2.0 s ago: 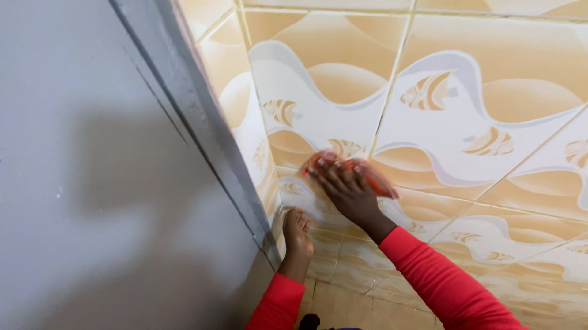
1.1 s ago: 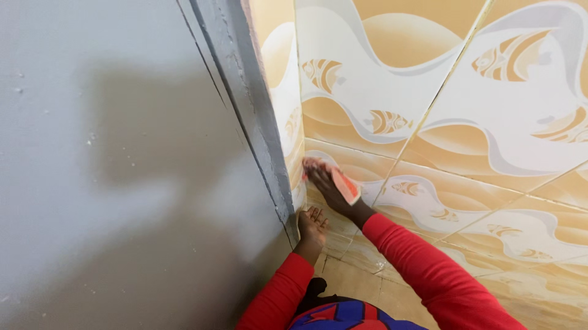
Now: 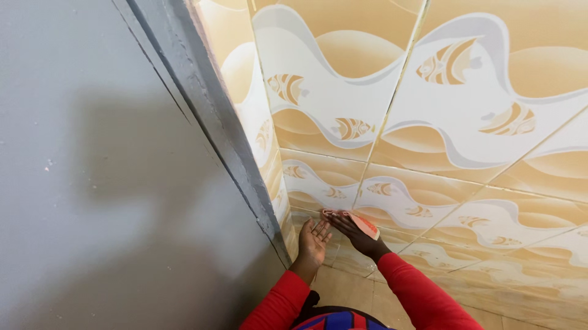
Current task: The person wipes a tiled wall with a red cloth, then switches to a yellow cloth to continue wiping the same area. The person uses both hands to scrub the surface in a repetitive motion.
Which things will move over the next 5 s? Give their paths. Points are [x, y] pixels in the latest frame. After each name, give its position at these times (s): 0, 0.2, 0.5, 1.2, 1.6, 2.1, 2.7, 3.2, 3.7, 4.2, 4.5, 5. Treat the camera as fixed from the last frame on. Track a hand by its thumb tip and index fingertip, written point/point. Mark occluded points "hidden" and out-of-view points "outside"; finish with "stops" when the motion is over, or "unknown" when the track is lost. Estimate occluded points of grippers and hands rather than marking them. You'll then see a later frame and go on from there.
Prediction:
red cleaning cloth: [358, 222] [363, 196] [417, 136] [396, 200] [425, 179] [389, 221] [427, 227] [503, 201] [416, 222] [514, 238] [428, 224] [522, 216]
left hand: [309, 219]/[314, 219] [311, 216]/[318, 215] [317, 214]/[328, 214] [365, 232]/[368, 221] [364, 232]/[377, 208] [389, 241]/[388, 209] [396, 236]/[398, 207] [406, 244]/[413, 212] [410, 240]/[405, 205] [405, 237]/[402, 204] [405, 238]/[401, 205] [408, 237]/[405, 207]
right hand: [346, 231]/[329, 219] [352, 204]/[329, 193] [384, 140]/[393, 119] [377, 209]/[369, 195] [394, 185]/[401, 167] [369, 232]/[362, 217] [406, 227]/[433, 222] [475, 202]/[507, 192] [402, 227]/[421, 226] [520, 241]/[543, 249] [403, 224]/[432, 218] [506, 213]/[551, 222]

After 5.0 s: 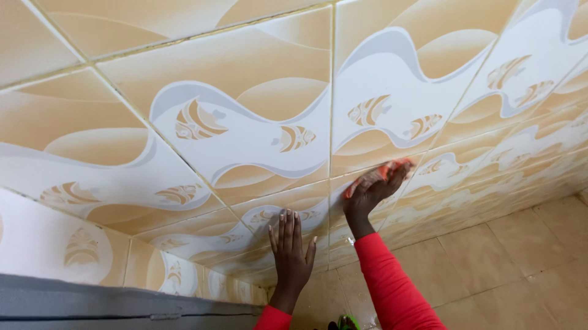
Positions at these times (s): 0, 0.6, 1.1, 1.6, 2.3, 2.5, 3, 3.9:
red cleaning cloth: [381, 173] [317, 185] [315, 208] [352, 154] [322, 186] [322, 171] [318, 217] [300, 199]
left hand: [314, 238]/[296, 215] [311, 237]/[291, 217] [297, 239]/[279, 220] [297, 240]/[287, 218] [275, 266]/[262, 244] [271, 266]/[258, 245] [265, 282]/[252, 272] [293, 220]/[292, 205]
right hand: [370, 178]/[402, 167] [297, 199]/[295, 181] [304, 223]/[295, 211] [337, 173]/[350, 151] [310, 198]/[309, 183] [312, 183]/[325, 162] [305, 230]/[301, 217] [279, 211]/[277, 195]

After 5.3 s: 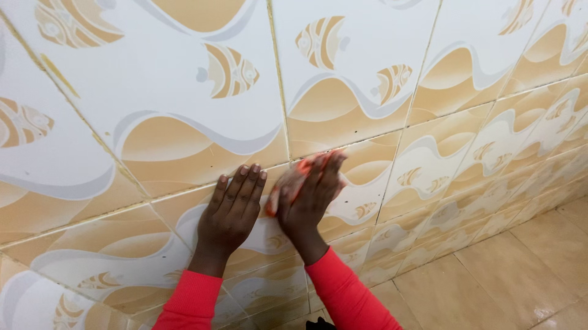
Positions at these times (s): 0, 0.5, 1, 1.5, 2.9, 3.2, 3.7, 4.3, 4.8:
red cleaning cloth: [304, 179] [366, 170] [306, 228] [296, 155] [299, 182] [189, 166] [294, 204] [189, 255] [196, 168]
left hand: [254, 196]/[262, 171] [254, 194]/[261, 171] [249, 196]/[257, 172] [242, 199]/[247, 178] [200, 268]/[135, 238] [192, 272]/[126, 242] [181, 273]/[108, 254] [154, 279]/[104, 257] [181, 270]/[148, 249]
right hand: [287, 186]/[322, 161] [360, 167]/[401, 156] [287, 236]/[311, 214] [276, 161]/[318, 136] [280, 190]/[308, 159] [158, 182]/[183, 133] [279, 215]/[284, 187] [172, 273]/[156, 250] [176, 189]/[199, 148]

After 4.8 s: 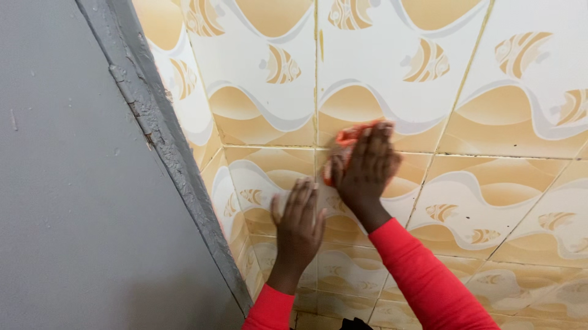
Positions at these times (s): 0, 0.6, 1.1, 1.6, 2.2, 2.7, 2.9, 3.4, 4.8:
red cleaning cloth: [358, 147] [341, 167] [275, 209] [274, 154] [336, 203] [263, 208] [316, 230] [273, 216] [294, 273]
left hand: [324, 212]/[316, 185] [370, 181]/[365, 158] [309, 208]/[287, 195] [300, 167]/[288, 145] [359, 220]/[362, 201] [281, 206]/[259, 195] [343, 235]/[325, 219] [297, 220]/[280, 203] [259, 266]/[260, 272]
right hand: [336, 157]/[370, 132] [372, 196]/[382, 179] [372, 199]/[377, 181] [372, 199]/[375, 182] [375, 199]/[378, 181] [376, 204]/[377, 186] [376, 202]/[378, 184] [378, 203]/[379, 185] [306, 271]/[303, 269]

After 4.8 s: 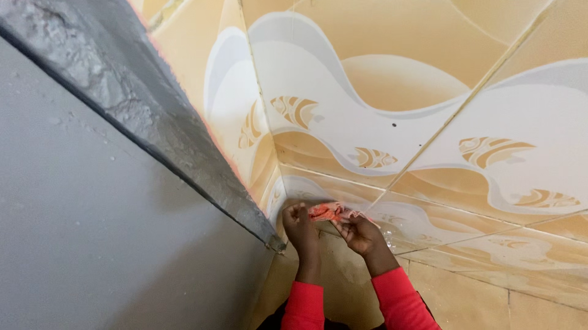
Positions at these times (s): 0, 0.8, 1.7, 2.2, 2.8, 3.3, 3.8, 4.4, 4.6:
red cleaning cloth: [336, 213] [316, 191] [318, 206] [359, 174] [356, 227] [385, 220] [425, 215] [392, 248] [425, 243]
left hand: [302, 206]/[303, 210] [297, 209]/[298, 213] [300, 213]/[302, 217] [298, 211]/[289, 206] [354, 217]/[330, 198] [382, 225]/[374, 203] [382, 222]/[374, 199] [390, 219]/[375, 198] [386, 218]/[375, 199]
right hand: [350, 213]/[348, 211] [319, 193]/[321, 187] [325, 203]/[320, 196] [365, 184]/[356, 172] [365, 221]/[361, 214] [402, 220]/[400, 214] [445, 221]/[437, 210] [394, 243]/[392, 237] [416, 240]/[427, 243]

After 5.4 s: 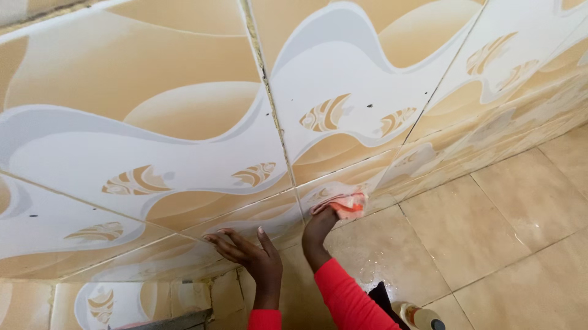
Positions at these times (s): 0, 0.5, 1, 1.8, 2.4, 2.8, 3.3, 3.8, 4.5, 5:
red cleaning cloth: [343, 204] [361, 187] [279, 209] [267, 217] [335, 203] [311, 206] [293, 209] [337, 211] [316, 199] [344, 197]
left hand: [259, 229]/[222, 229] [251, 232]/[220, 231] [245, 238]/[217, 233] [252, 230]/[219, 230] [254, 241]/[229, 227] [250, 236]/[227, 223] [255, 233]/[227, 226] [282, 231]/[225, 237] [276, 230]/[219, 240] [277, 226]/[220, 237]
right hand: [330, 202]/[326, 204] [345, 192]/[354, 187] [262, 228]/[268, 199] [254, 242]/[254, 217] [337, 203]/[348, 197] [302, 215]/[328, 200] [278, 223]/[303, 202] [332, 204]/[351, 198] [295, 209]/[325, 187] [329, 195]/[355, 188]

